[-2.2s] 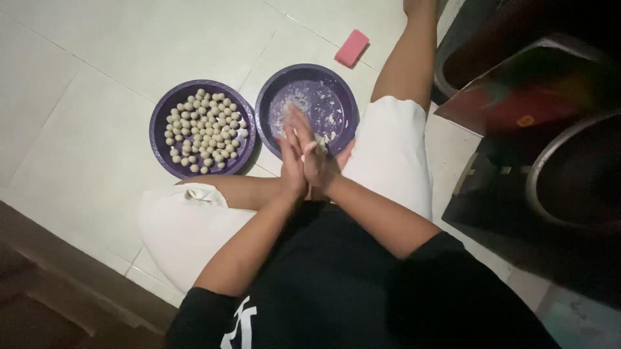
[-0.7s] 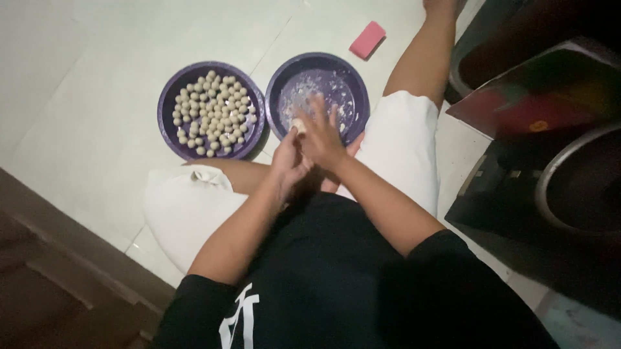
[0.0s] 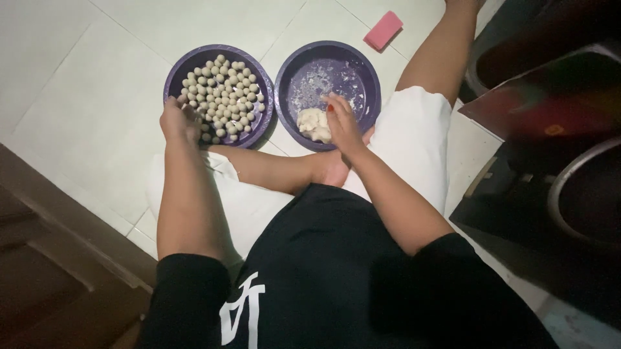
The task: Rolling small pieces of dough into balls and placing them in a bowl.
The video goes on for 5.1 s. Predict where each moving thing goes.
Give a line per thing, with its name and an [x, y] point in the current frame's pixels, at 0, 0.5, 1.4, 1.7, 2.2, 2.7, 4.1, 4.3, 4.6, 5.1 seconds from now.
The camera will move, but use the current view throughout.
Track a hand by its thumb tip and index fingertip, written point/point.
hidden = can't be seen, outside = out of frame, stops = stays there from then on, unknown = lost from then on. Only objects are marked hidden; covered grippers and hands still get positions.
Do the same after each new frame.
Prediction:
large lump of dough: [314, 125] [315, 123] [316, 120] [317, 123] [319, 124] hidden [355, 125] stops
left hand: [174, 93]/[183, 92] [195, 90]/[200, 92] [307, 139]/[307, 116] [304, 136]/[303, 113] [295, 125]/[297, 111] [269, 88]/[300, 85] [287, 122]/[296, 107] [291, 118]/[288, 98] [281, 112]/[296, 91] [283, 118]/[300, 100]
right hand: [330, 109]/[322, 97] [318, 134]/[321, 113] [313, 131]/[317, 123] [321, 126]/[323, 119] [328, 127]/[321, 109] [312, 127]/[305, 125] [321, 117]/[307, 85] [320, 120]/[306, 89] [317, 123]/[302, 94] [314, 125]/[296, 99]

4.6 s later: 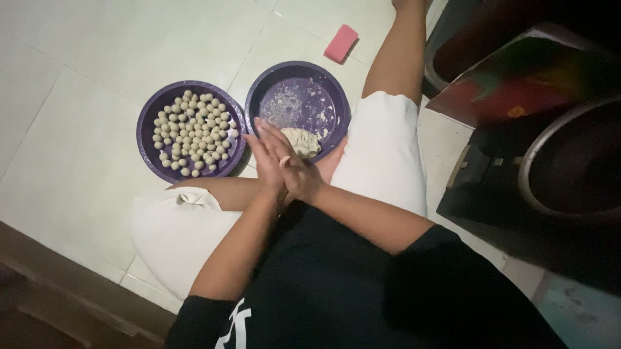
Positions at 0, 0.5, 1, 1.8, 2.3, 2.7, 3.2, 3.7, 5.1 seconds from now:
left hand: [250, 139]/[263, 117] [255, 143]/[270, 124] [259, 140]/[271, 124] [262, 141]/[272, 126] [257, 136]/[265, 121] [261, 138]/[267, 121] [268, 142]/[275, 122] [269, 139]/[278, 128] [224, 138]/[223, 137]
right hand: [284, 144]/[267, 119] [280, 147]/[262, 125] [305, 136]/[284, 111] [303, 146]/[274, 113] [275, 152]/[273, 120] [298, 150]/[275, 117] [298, 155]/[273, 118] [295, 166]/[276, 123] [288, 135]/[291, 120]

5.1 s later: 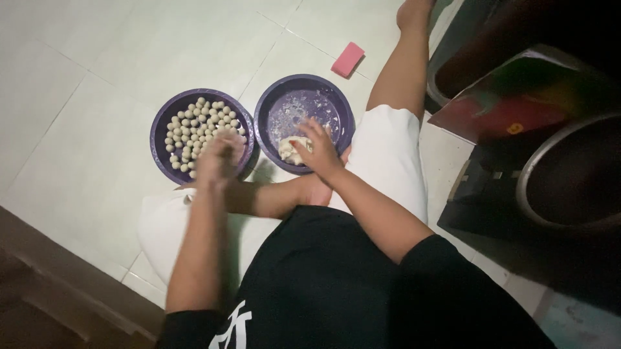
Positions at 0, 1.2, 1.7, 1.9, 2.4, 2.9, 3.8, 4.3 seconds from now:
large lump of dough: [294, 149] [286, 154] [283, 154] [283, 155] [293, 154] [298, 154] [313, 147] [313, 147]
left hand: [230, 142]/[229, 141] [169, 148]/[172, 145] [229, 153]/[231, 152] [241, 155]/[243, 152] [283, 159]/[284, 153] [282, 151]/[279, 140] [287, 157]/[301, 145] [263, 135]/[292, 136]
right hand: [292, 142]/[295, 128] [286, 162]/[286, 145] [281, 163]/[280, 156] [282, 156]/[284, 153] [295, 149]/[295, 146] [299, 149]/[296, 135] [293, 147]/[280, 138] [304, 150]/[288, 131]

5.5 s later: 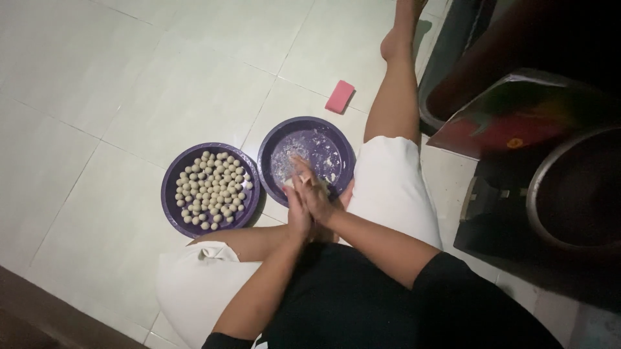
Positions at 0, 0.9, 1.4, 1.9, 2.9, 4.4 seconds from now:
left hand: [283, 177]/[298, 170] [271, 180]/[283, 165] [273, 178]/[288, 159] [265, 181]/[281, 168] [270, 181]/[284, 165] [237, 176]/[246, 175]
right hand: [305, 180]/[289, 160] [303, 194]/[284, 165] [296, 184]/[280, 157] [296, 192]/[282, 165] [307, 184]/[281, 158] [299, 171]/[291, 157]

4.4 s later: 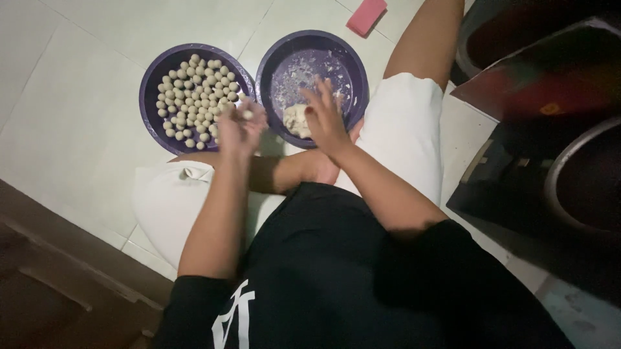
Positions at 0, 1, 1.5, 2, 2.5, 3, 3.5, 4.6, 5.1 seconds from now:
large lump of dough: [299, 120] [293, 115] [292, 118] [296, 118] [297, 118] [327, 119] stops
small dough ball: hidden hidden hidden hidden hidden [279, 117] [294, 120] hidden hidden
left hand: [232, 101]/[243, 101] [286, 138]/[280, 118] [288, 134]/[286, 122] [285, 133]/[284, 124] [286, 132]/[286, 127] [254, 83]/[284, 84] [268, 84]/[289, 81] [281, 94]/[309, 93] [278, 93]/[305, 90]
right hand: [306, 106]/[298, 88] [286, 127]/[282, 114] [292, 128]/[294, 123] [298, 127]/[303, 112] [301, 116]/[305, 115] [292, 136]/[279, 121] [301, 97]/[294, 85] [321, 108]/[289, 80] [322, 114]/[291, 79]

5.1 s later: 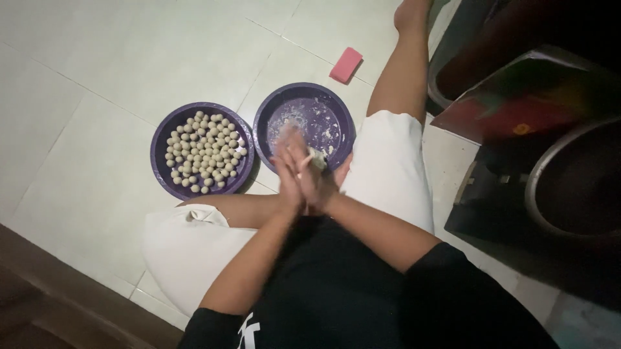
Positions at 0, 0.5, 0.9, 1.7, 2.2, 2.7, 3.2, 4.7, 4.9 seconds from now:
left hand: [275, 139]/[299, 135] [265, 135]/[290, 129] [270, 140]/[295, 132] [273, 141]/[296, 131] [275, 142]/[297, 131] [265, 141]/[288, 129] [273, 146]/[294, 133] [273, 153]/[285, 140] [267, 150]/[285, 149]
right hand: [314, 155]/[286, 127] [301, 165]/[274, 135] [306, 164]/[282, 140] [309, 157]/[287, 135] [309, 154]/[291, 132] [305, 166]/[276, 138] [317, 157]/[282, 134] [300, 173]/[273, 140] [290, 168]/[273, 139]

